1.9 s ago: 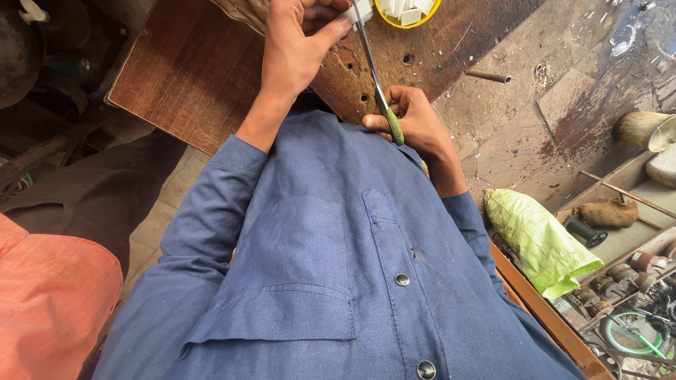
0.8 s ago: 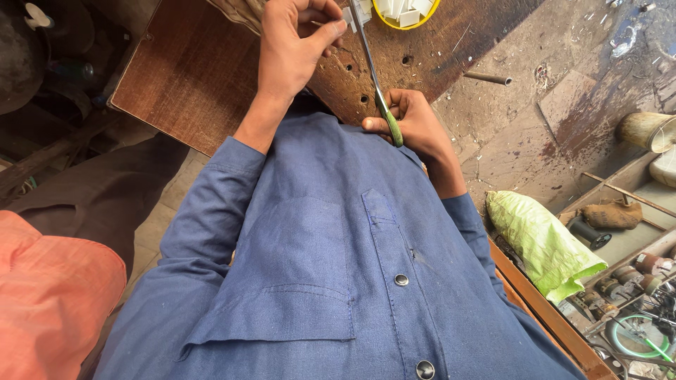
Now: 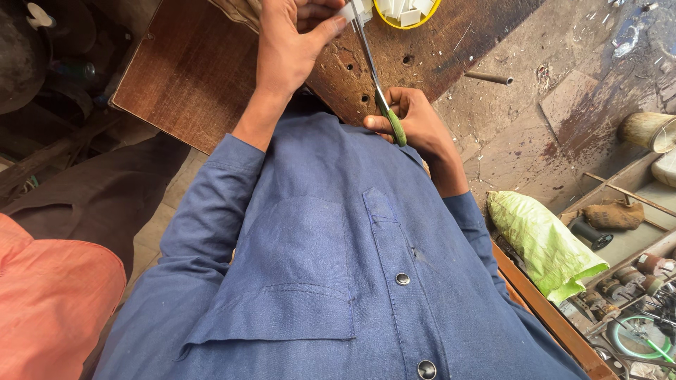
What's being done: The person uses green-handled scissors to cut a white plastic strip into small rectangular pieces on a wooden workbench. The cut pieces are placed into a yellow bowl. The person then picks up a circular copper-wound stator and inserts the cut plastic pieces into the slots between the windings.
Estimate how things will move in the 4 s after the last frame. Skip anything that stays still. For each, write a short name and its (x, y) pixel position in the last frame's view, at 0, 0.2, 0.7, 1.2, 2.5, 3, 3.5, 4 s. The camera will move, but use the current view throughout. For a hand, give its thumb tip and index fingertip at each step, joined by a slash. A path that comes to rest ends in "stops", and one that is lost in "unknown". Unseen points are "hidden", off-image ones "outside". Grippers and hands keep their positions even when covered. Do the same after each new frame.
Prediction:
white plastic strip: (350, 12) (350, 14) (351, 16) (350, 16) (337, 25) (341, 17) (354, 23) (354, 23)
left hand: (345, 17)/(338, 1) (346, 19)/(332, 4) (346, 19)/(334, 4) (340, 18)/(334, 13) (336, 21)/(347, 8) (338, 24)/(337, 0) (345, 32)/(346, 20) (345, 32)/(345, 18)

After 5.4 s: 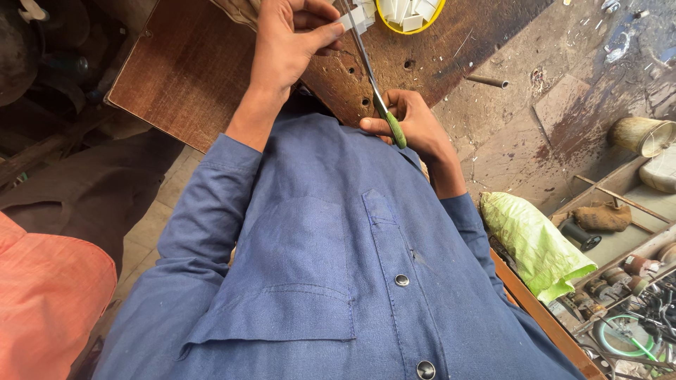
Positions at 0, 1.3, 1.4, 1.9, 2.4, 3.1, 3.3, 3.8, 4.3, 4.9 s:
left hand: (342, 24)/(334, 17) (343, 20)/(339, 15) (337, 20)/(341, 14) (342, 18)/(332, 13) (341, 20)/(339, 5) (343, 26)/(333, 8) (347, 24)/outside (347, 28)/outside (344, 28)/(340, 14) (340, 27)/(348, 21)

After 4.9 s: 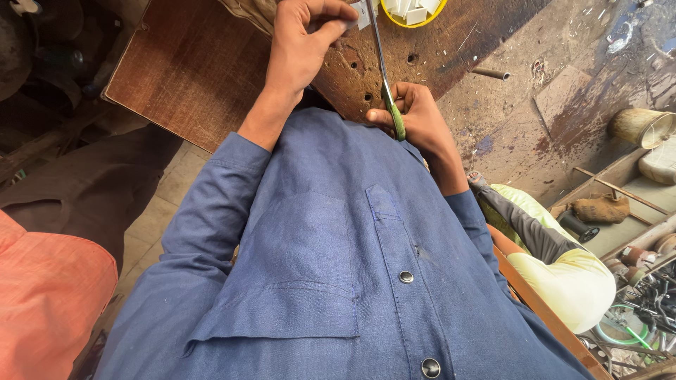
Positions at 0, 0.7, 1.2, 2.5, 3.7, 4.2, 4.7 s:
left hand: (342, 20)/(350, 14) (352, 20)/(326, 2) (353, 21)/outside (352, 17)/outside (345, 13)/outside (348, 14)/outside (347, 15)/outside

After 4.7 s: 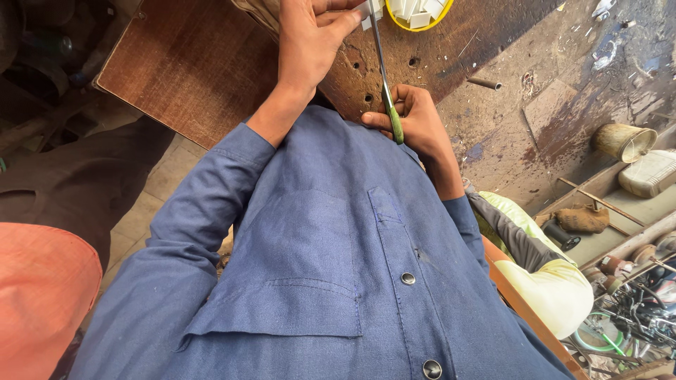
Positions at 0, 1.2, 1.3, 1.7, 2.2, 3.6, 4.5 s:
green-handled scissors: (384, 81) (398, 76) (398, 76) (399, 77) (397, 78) (398, 81) (486, 36)
white plastic strip: (364, 8) outside outside outside outside (390, 9) (375, 19)
left hand: (354, 13)/outside (383, 26)/outside (384, 29)/outside (390, 24)/outside (386, 23)/outside (392, 26)/outside (375, 20)/(364, 6)
right hand: (366, 118)/(383, 112) (377, 127)/(388, 116) (377, 126)/(389, 115) (377, 125)/(389, 112) (379, 132)/(386, 117) (391, 143)/(389, 122) (455, 69)/(475, 67)

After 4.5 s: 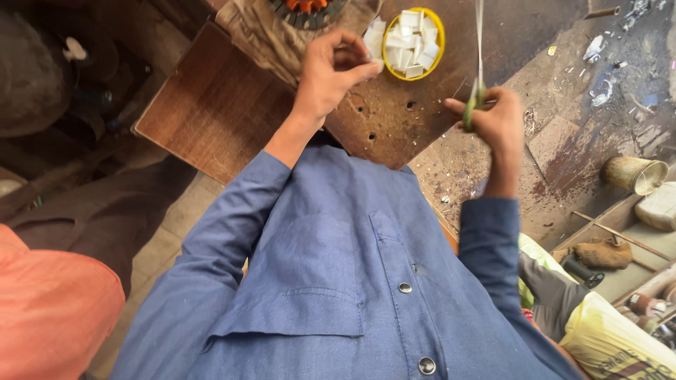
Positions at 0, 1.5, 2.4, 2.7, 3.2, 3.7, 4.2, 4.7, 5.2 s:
green-handled scissors: (478, 76) (501, 56) stops
yellow bowl of white pieces: (413, 44) (413, 44) (413, 44) (432, 39) (458, 36) stops
small white plastic piece: hidden (385, 85) (395, 94) (403, 93) stops
left hand: (377, 67)/(367, 56) (366, 70)/(364, 53) (369, 77)/(369, 60) (372, 82)/(379, 58) (381, 89)/(383, 58) (361, 73)/(370, 45) (375, 92)/(380, 69) (380, 91)/(378, 84) (373, 118)/(373, 82)
right hand: (453, 104)/(471, 103) (391, 88)/(394, 79) (399, 93)/(401, 88) (389, 97)/(403, 68) (393, 88)/(409, 54) (387, 82)/(391, 65) (392, 101)/(395, 85) stops

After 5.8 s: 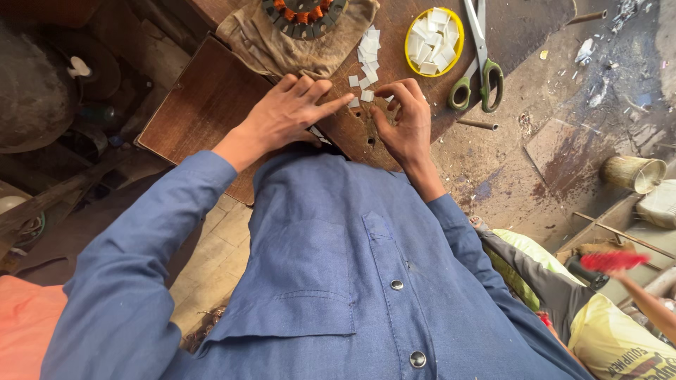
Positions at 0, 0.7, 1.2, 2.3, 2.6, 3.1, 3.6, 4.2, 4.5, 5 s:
copper-wound stator: (303, 5) (303, 5) (303, 5) (303, 5) outside (334, 51) (333, 40) (321, 14) (328, 13) (323, 20)
small white plastic piece: (353, 102) (349, 91) (346, 82) hidden hidden hidden outside (288, 21) (302, 28) hidden
left hand: (316, 134)/(350, 96) (308, 129)/(320, 119) (339, 81)/(349, 66) (237, 20)/(241, 17) (250, 28)/(252, 22) (290, 33)/(300, 15) outside (284, 34)/(280, 23) (300, 28)/(299, 20) (280, 36)/(273, 27)
right hand: (374, 111)/(377, 96) (373, 110)/(378, 97) (354, 105)/(362, 83) (339, 53)/(359, 28) outside (363, 40)/(373, 40) (355, 46)/(378, 8) (364, 43)/(365, 21) (349, 39)/(352, 19) (342, 102)/(346, 85)

